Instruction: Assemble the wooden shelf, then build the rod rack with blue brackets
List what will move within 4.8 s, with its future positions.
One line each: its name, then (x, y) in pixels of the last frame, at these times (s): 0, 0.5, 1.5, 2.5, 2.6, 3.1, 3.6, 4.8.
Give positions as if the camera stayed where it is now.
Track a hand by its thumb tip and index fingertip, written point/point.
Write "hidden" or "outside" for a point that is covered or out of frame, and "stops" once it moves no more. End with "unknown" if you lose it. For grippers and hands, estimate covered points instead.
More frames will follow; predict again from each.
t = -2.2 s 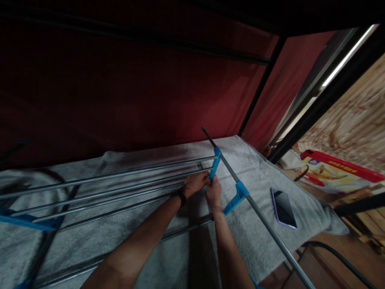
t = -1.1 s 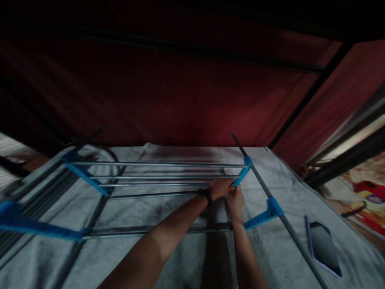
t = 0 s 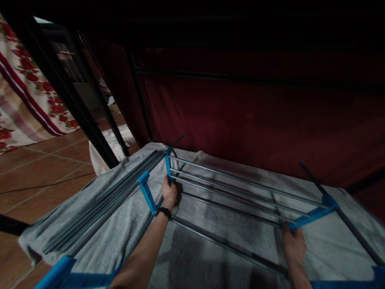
metal rod rack with blue brackets: (220, 217) (220, 217) (214, 208) (216, 211) (216, 211) (216, 212) (218, 213) (218, 217)
left hand: (171, 184)/(169, 174) (173, 177)/(170, 169) (173, 166)/(175, 169) (176, 165)/(176, 171) (176, 165)/(176, 170) unknown

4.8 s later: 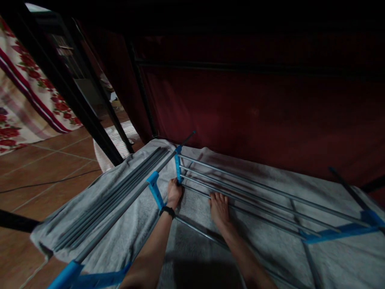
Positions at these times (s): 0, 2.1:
left hand: (181, 187)/(182, 182) (189, 189)/(192, 184)
right hand: (212, 200)/(210, 197) (221, 203)/(218, 200)

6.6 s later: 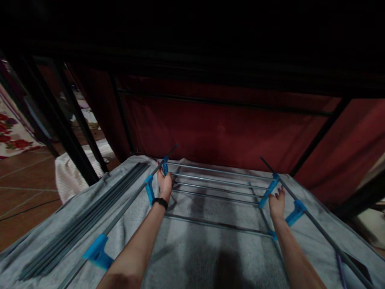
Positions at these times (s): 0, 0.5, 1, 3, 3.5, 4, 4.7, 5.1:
grey metal rod: hidden hidden hidden (91, 217) (109, 174) (203, 180) (224, 226) (217, 228)
left hand: (171, 173)/(162, 163) (169, 169)/(166, 159) (169, 162)/(167, 155) (97, 223)/(98, 225) (110, 185)/(107, 186) (191, 185)/(185, 184) (203, 222)/(207, 221) (194, 223)/(200, 224)
right hand: (269, 194)/(279, 186) (272, 186)/(273, 181) unknown

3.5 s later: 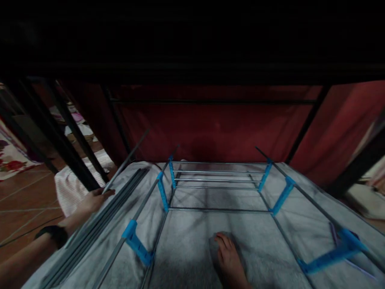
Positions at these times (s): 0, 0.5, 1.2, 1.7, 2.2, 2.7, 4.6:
grey metal rod: (111, 181) (201, 175) (227, 216) (220, 219) (219, 208) (217, 198) (213, 187)
left hand: (113, 192)/(110, 194) (191, 181)/(185, 181) (207, 215)/(210, 214) (198, 217)/(204, 217) (200, 207)/(206, 207) (199, 196)/(203, 195) (289, 197)/(283, 193)
right hand: (221, 251)/(213, 240) (233, 235)/(227, 231) (267, 229)/(262, 225) (252, 226)/(250, 223) (253, 218)/(251, 215) (252, 208)/(251, 206) (259, 198)/(255, 196)

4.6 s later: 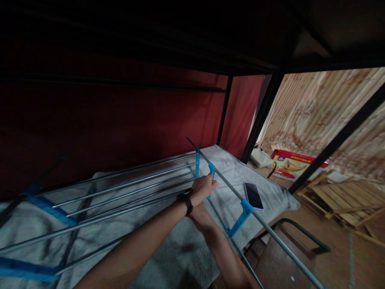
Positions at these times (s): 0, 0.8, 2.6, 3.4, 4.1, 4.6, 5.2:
metal rod rack with blue brackets: (159, 209) (160, 205) (146, 210) (142, 212) (138, 218) (135, 222) (135, 222)
grey metal rod: (135, 207) (138, 202) (125, 206) (132, 206) (123, 212) (117, 212) (117, 212)
left hand: (216, 184)/(212, 181) (209, 178)/(206, 180) (207, 179)/(206, 177) (164, 199)/(158, 197) (157, 208)/(159, 197) outside outside/(119, 270)
right hand: (188, 200)/(186, 199) (212, 177)/(209, 170) (209, 185)/(206, 176) (210, 180)/(213, 170) (207, 183)/(212, 172) unknown

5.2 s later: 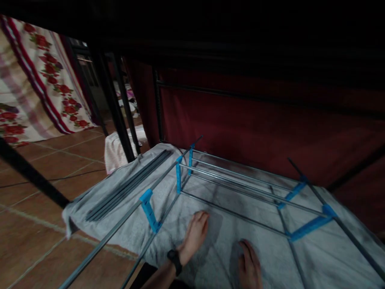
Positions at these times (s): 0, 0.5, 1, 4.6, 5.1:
metal rod rack with blue brackets: (229, 201) (229, 201) (233, 195) stops
left hand: (205, 223)/(211, 219) (181, 192)/(174, 185) (183, 188)/(180, 189) (149, 164)/(145, 169) unknown
right hand: (242, 257)/(241, 246) (296, 254)/(308, 249) (296, 233)/(295, 230) (251, 255)/(251, 241) (254, 252)/(252, 238)

